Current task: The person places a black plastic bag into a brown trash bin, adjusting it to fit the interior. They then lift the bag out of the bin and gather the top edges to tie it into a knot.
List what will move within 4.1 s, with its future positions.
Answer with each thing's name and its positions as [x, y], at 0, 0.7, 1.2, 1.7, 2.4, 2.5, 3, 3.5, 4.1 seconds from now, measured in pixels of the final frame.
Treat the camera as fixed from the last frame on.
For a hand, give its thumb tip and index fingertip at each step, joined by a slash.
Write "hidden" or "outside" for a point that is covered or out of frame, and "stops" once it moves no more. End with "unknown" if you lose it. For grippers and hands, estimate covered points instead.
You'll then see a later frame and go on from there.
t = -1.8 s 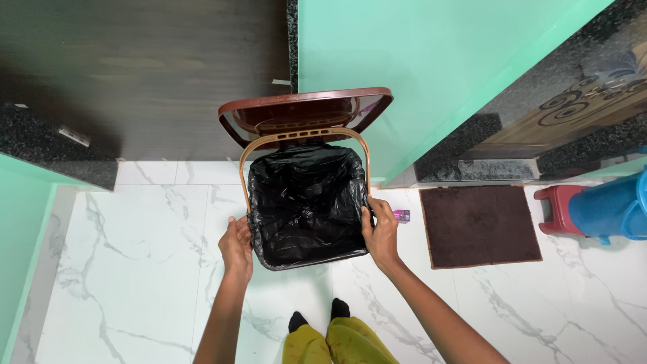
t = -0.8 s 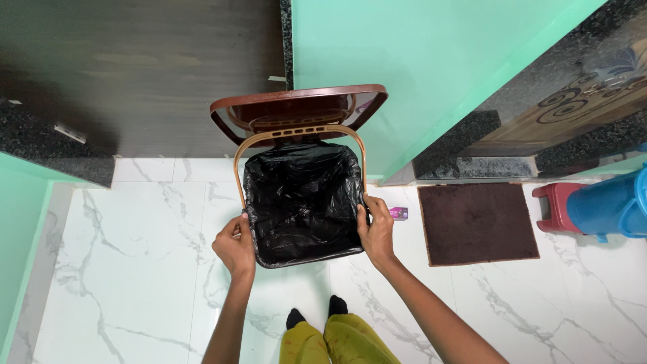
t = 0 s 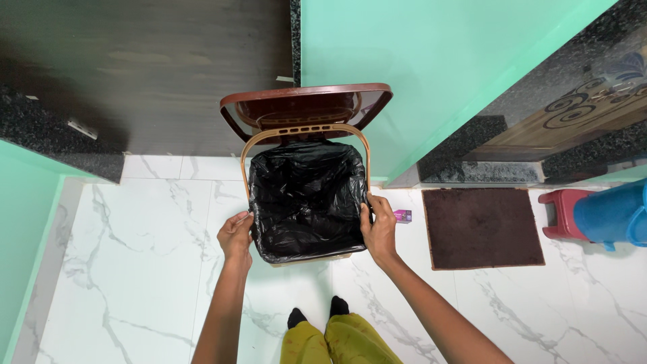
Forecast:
left hand: [252, 216]/[247, 214] [263, 215]/[250, 194] [280, 223]/[269, 196] [301, 233]/[295, 205] [289, 234]/[288, 210] [293, 228]/[292, 207] [304, 229]/[295, 208] [303, 227]/[294, 202] [308, 229]/[298, 214]
right hand: [365, 206]/[369, 192] [377, 199]/[383, 189] [347, 212]/[356, 186] [330, 235]/[325, 212] [331, 207]/[322, 191] [333, 207]/[326, 191] [331, 229]/[332, 212] [327, 234]/[330, 213] [309, 232]/[318, 231]

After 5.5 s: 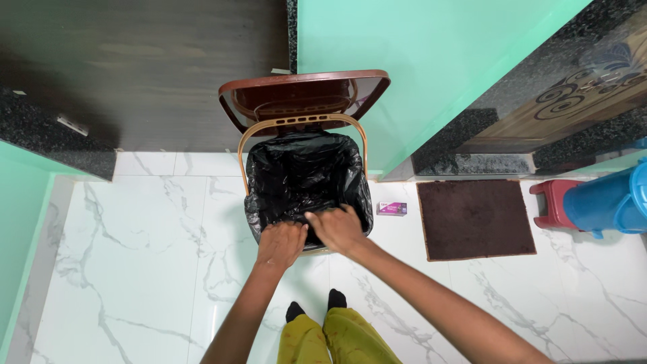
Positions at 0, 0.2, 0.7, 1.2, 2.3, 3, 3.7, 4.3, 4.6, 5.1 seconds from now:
left hand: [304, 228]/[295, 237] [306, 235]/[299, 230] [302, 237]/[294, 244] [301, 229]/[293, 234] [283, 229]/[269, 203] [274, 226]/[255, 202] [246, 197]/[259, 202] [246, 212]/[250, 203] [225, 184]/[227, 184] [228, 158]/[237, 154]
right hand: [310, 215]/[316, 226] [282, 225]/[281, 228] [306, 230]/[321, 239] [313, 229]/[332, 242] [314, 233]/[322, 205] [327, 223]/[336, 191] [373, 189]/[362, 186] [370, 194]/[363, 191] [372, 167]/[362, 171] [355, 134]/[354, 143]

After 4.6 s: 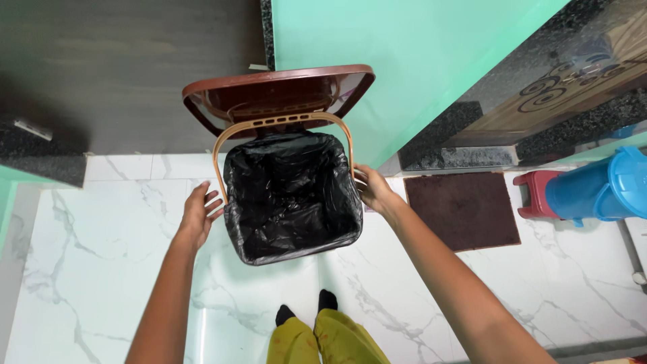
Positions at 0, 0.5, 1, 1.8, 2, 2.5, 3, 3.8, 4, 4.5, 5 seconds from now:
black plastic trash bag: [291, 196] [286, 183] [290, 188] [290, 188] [289, 189] [290, 187] [294, 190] [294, 194] [291, 193] [286, 192] [286, 194]
left hand: [204, 185]/[207, 185] [206, 157]/[217, 153] [217, 156]/[224, 148] [223, 165]/[228, 159] [211, 162]/[223, 159] [216, 175]/[219, 167] [237, 190]/[236, 183] [240, 202]/[244, 204] [240, 210]/[243, 209] [240, 220]/[240, 220] [229, 216]/[230, 211]
right hand: [359, 164]/[348, 168] [341, 130]/[340, 139] [340, 117]/[329, 119] [340, 135]/[334, 135] [347, 139]/[340, 136] [352, 144]/[347, 144] [342, 155]/[339, 150] [345, 166]/[341, 164] [347, 175]/[343, 167] [343, 178]/[335, 176] [342, 176]/[340, 167]

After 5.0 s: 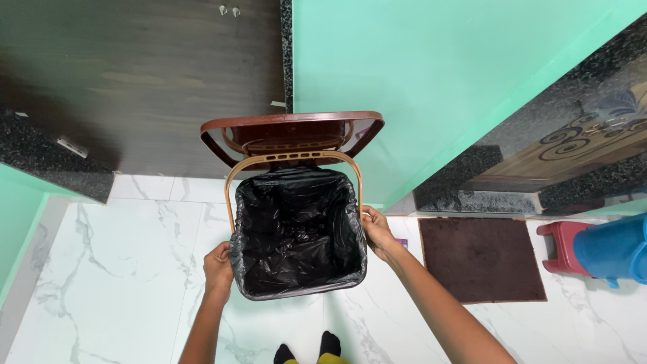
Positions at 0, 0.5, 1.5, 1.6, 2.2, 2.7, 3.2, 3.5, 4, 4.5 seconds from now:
left hand: [240, 251]/[242, 246] [242, 246]/[231, 232] [246, 257]/[241, 242] [246, 255]/[239, 241] [242, 262]/[245, 245] [240, 260]/[244, 247] [237, 256]/[241, 244] [237, 257]/[244, 249] [214, 232]/[221, 228] [237, 202]/[249, 214]
right hand: [354, 218]/[353, 209] [352, 218]/[349, 214] [351, 223]/[346, 227] [354, 224]/[346, 227] [360, 229]/[360, 219] [365, 230]/[357, 227] [368, 213]/[358, 211] [361, 215]/[360, 209] [373, 196]/[368, 194] [356, 173]/[352, 187]

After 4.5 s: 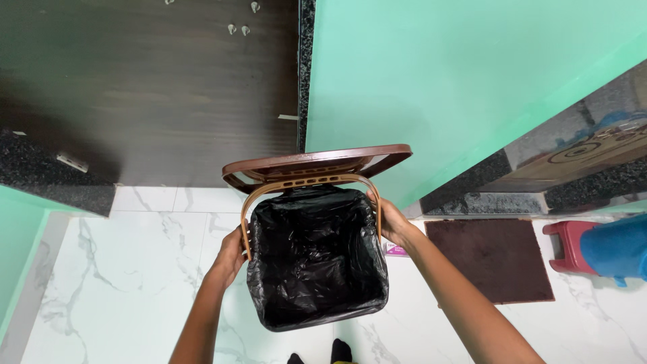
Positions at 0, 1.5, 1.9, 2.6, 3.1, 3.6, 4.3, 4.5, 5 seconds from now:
left hand: [245, 221]/[257, 232] [254, 229]/[259, 228] [250, 232]/[256, 227] [211, 240]/[210, 235] [333, 217]/[331, 214] [360, 202]/[349, 205] [357, 196]/[351, 198] stops
right hand: [365, 189]/[361, 202] [362, 213]/[360, 209] [368, 212]/[363, 208] [381, 215]/[375, 213] [391, 248]/[391, 248] [376, 273]/[386, 279] [381, 274]/[389, 277] [385, 282]/[390, 284] [386, 285]/[388, 287]

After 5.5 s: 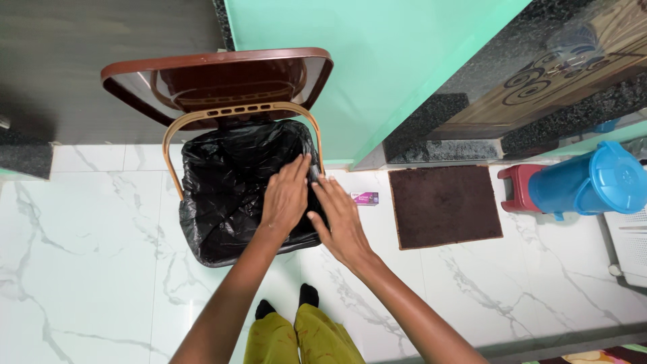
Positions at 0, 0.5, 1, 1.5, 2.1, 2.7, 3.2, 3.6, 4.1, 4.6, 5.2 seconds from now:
left hand: [304, 179]/[303, 153] [252, 212]/[246, 188] [162, 172]/[161, 170] [192, 154]/[190, 155] [189, 153]/[198, 153] [196, 152]/[194, 156] [197, 147]/[198, 150] [197, 143]/[195, 142] [169, 149]/[179, 145] [166, 198]/[171, 185] [181, 192]/[186, 189]
right hand: [312, 215]/[317, 184] [307, 207]/[322, 179] [217, 250]/[217, 236] [202, 264]/[204, 248] [219, 264]/[205, 254] [207, 265]/[208, 260] [218, 266]/[209, 263] [217, 274]/[211, 272] [198, 283]/[198, 266] [214, 254]/[215, 245] [304, 177]/[294, 175]

